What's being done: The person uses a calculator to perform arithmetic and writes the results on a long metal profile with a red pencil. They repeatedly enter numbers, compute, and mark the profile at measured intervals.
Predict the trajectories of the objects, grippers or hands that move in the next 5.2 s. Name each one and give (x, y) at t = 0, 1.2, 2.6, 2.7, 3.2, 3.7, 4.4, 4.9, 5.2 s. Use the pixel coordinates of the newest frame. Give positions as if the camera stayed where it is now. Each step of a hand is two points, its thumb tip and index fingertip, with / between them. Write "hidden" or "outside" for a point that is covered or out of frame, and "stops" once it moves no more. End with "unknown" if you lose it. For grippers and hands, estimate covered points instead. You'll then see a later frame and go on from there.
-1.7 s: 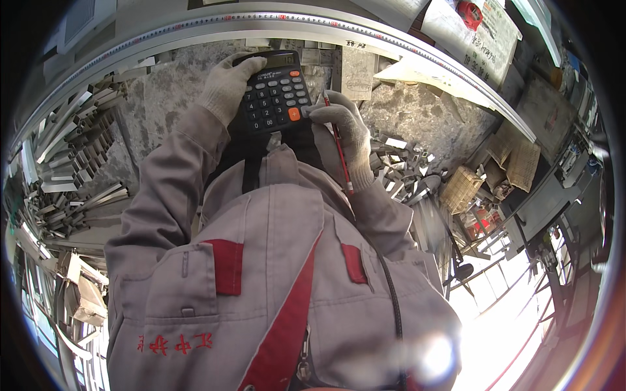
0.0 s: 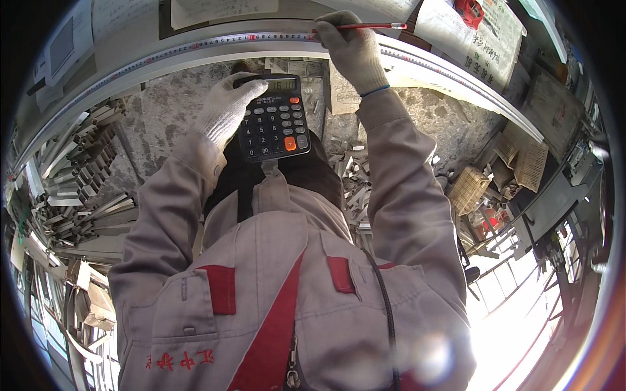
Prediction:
black calculator: (273, 117) (275, 126) (260, 135) (254, 131) (210, 115) (214, 106) (309, 132) (326, 124) (323, 121)
red pencil: (361, 26) (358, 26) (391, 136) (389, 150) (411, 181) (404, 213) (390, 215) (386, 209) (385, 211)
left hand: (265, 82)/(265, 79) (266, 91)/(265, 90) (240, 101)/(244, 94) (230, 99)/(234, 90) (179, 90)/(187, 80) (186, 76)/(194, 66) (298, 74)/(297, 60) (315, 73)/(314, 59) (316, 69)/(314, 58)
right hand: (319, 27)/(319, 25) (317, 26)/(320, 25) (364, 111)/(360, 101) (361, 122)/(358, 111) (391, 145)/(392, 134) (393, 168)/(389, 160) (364, 181)/(365, 193) (369, 178)/(370, 189) (364, 183)/(364, 190)

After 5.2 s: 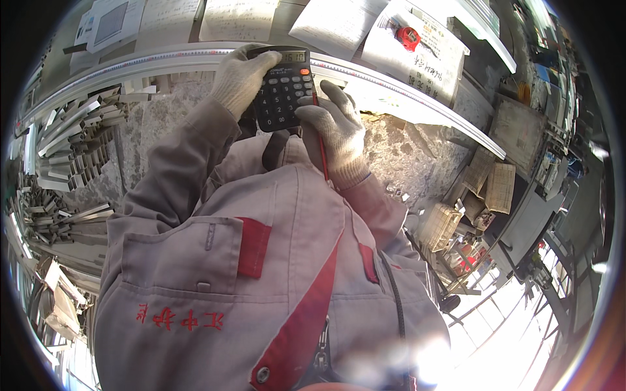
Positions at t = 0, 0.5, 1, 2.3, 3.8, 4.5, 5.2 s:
black calculator: (282, 89) (282, 86) (266, 78) (257, 95) (260, 117) (259, 126) (261, 126)
red pencil: (321, 139) (289, 137) (271, 135) (353, 118) (330, 56) stops
left hand: (279, 54)/(280, 53) (282, 54)/(282, 55) (257, 43)/(260, 44) (253, 65)/(254, 66) (259, 92)/(259, 94) (260, 101)/(257, 102) (260, 101)/(259, 103)
right hand: (305, 121)/(301, 113) (274, 126)/(268, 118) (257, 131)/(251, 124) (331, 91)/(329, 76) (303, 54)/(303, 54) stops

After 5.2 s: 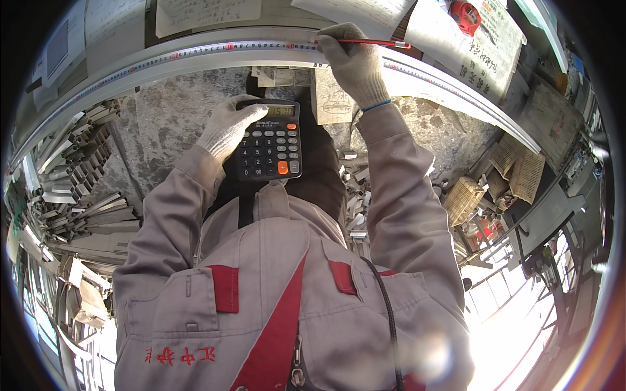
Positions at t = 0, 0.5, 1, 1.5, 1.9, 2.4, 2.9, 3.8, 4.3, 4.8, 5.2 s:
black calculator: (269, 140) (270, 139) (270, 139) (268, 140) (266, 139) (270, 140) (285, 154) (297, 159) (289, 158) (281, 155) (267, 148)
red pencil: (363, 42) (363, 43) (366, 46) (362, 55) (370, 60) (363, 135) (354, 155) (350, 160) (342, 159) (331, 160) (336, 161)
left hand: (264, 106)/(263, 105) (266, 105)/(264, 103) (264, 105)/(263, 103) (263, 108)/(259, 104) (259, 106)/(258, 103) (262, 111)/(260, 108) (280, 125)/(279, 120) (293, 129)/(293, 127) (284, 128)/(284, 124) (278, 123)/(278, 121) (263, 116)/(265, 111)
right hand: (318, 39)/(320, 37) (319, 39)/(321, 37) (325, 38)/(325, 34) (323, 43)/(325, 40) (333, 43)/(335, 39) (337, 103)/(333, 93) (329, 129)/(323, 123) (330, 134)/(327, 128) (320, 133)/(319, 126) (312, 135)/(315, 126) (318, 132)/(319, 120)

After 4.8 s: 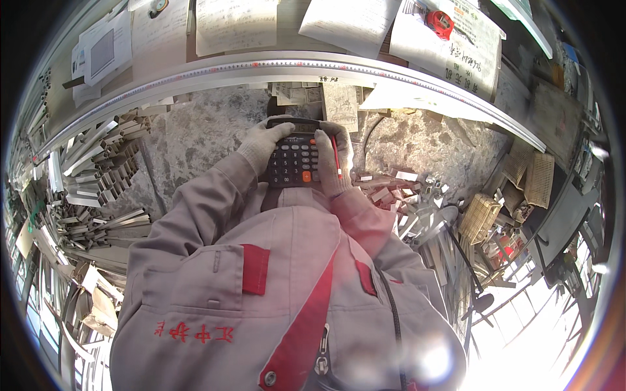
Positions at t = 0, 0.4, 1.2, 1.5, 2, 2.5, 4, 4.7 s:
black calculator: (294, 152) (283, 144) (263, 120) (269, 122) (277, 122) (284, 113) (282, 116) (295, 119)
red pencil: (336, 155) (340, 154) (324, 178) (306, 175) (304, 173) (281, 170) (385, 149) (387, 72)
left hand: (291, 125)/(291, 126) (279, 117)/(281, 116) (253, 87)/(258, 84) (257, 86)/(264, 83) (266, 86)/(271, 83) (279, 86)/(282, 81) (272, 83)/(273, 81) (286, 87)/(285, 84)
right hand: (319, 134)/(321, 128) (323, 130)/(324, 122) (310, 154)/(303, 152) (295, 161)/(286, 160) (291, 164)/(282, 159) (268, 173)/(261, 165) (365, 120)/(361, 102) (359, 66)/(358, 61)

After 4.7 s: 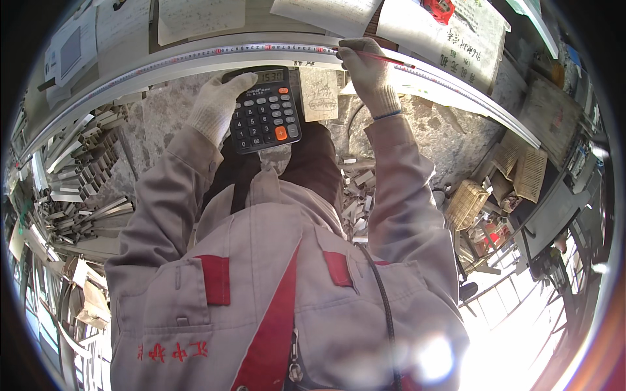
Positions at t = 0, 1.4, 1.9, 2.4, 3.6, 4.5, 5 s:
black calculator: (264, 110) (272, 131) (271, 130) (270, 129) (268, 113) (273, 113) (273, 104)
red pencil: (373, 57) (350, 43) (352, 45) (351, 54) (323, 169) (291, 166) (267, 166)
left hand: (253, 76)/(253, 71) (268, 101)/(269, 99) (265, 101)/(266, 100) (266, 99)/(268, 98) (259, 79)/(259, 72) (271, 74)/(275, 71) (267, 64)/(271, 65)
right hand: (340, 49)/(340, 43) (314, 42)/(318, 39) (316, 40)/(321, 38) (315, 44)/(320, 42) (310, 138)/(303, 138) (281, 143)/(274, 143) (258, 167)/(248, 166)

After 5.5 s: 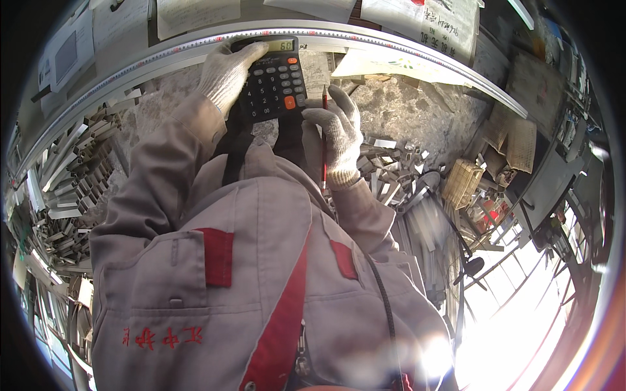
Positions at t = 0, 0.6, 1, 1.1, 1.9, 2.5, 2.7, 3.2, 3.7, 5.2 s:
black calculator: (273, 80) (282, 88) (290, 87) (290, 87) (286, 84) (287, 83) (287, 84) (287, 84) (289, 90) (290, 95)
red pencil: (325, 137) (373, 130) (394, 70) (389, 64) (375, 31) (385, 33) (378, 30) (365, 27) stops
left hand: (264, 47)/(263, 48) (276, 55)/(273, 52) (283, 56)/(282, 52) (284, 56)/(284, 51) (281, 52)/(280, 51) (282, 52)/(280, 52) (283, 52)/(281, 53) (283, 53)/(280, 53) (286, 60)/(282, 58) (287, 63)/(282, 64)
right hand: (313, 118)/(310, 116) (360, 102)/(361, 85) (366, 52)/(362, 44) (361, 49)/(357, 43) (345, 26)/(342, 24) (356, 26)/(353, 24) (348, 26)/(346, 25) (335, 26)/(334, 25) stops

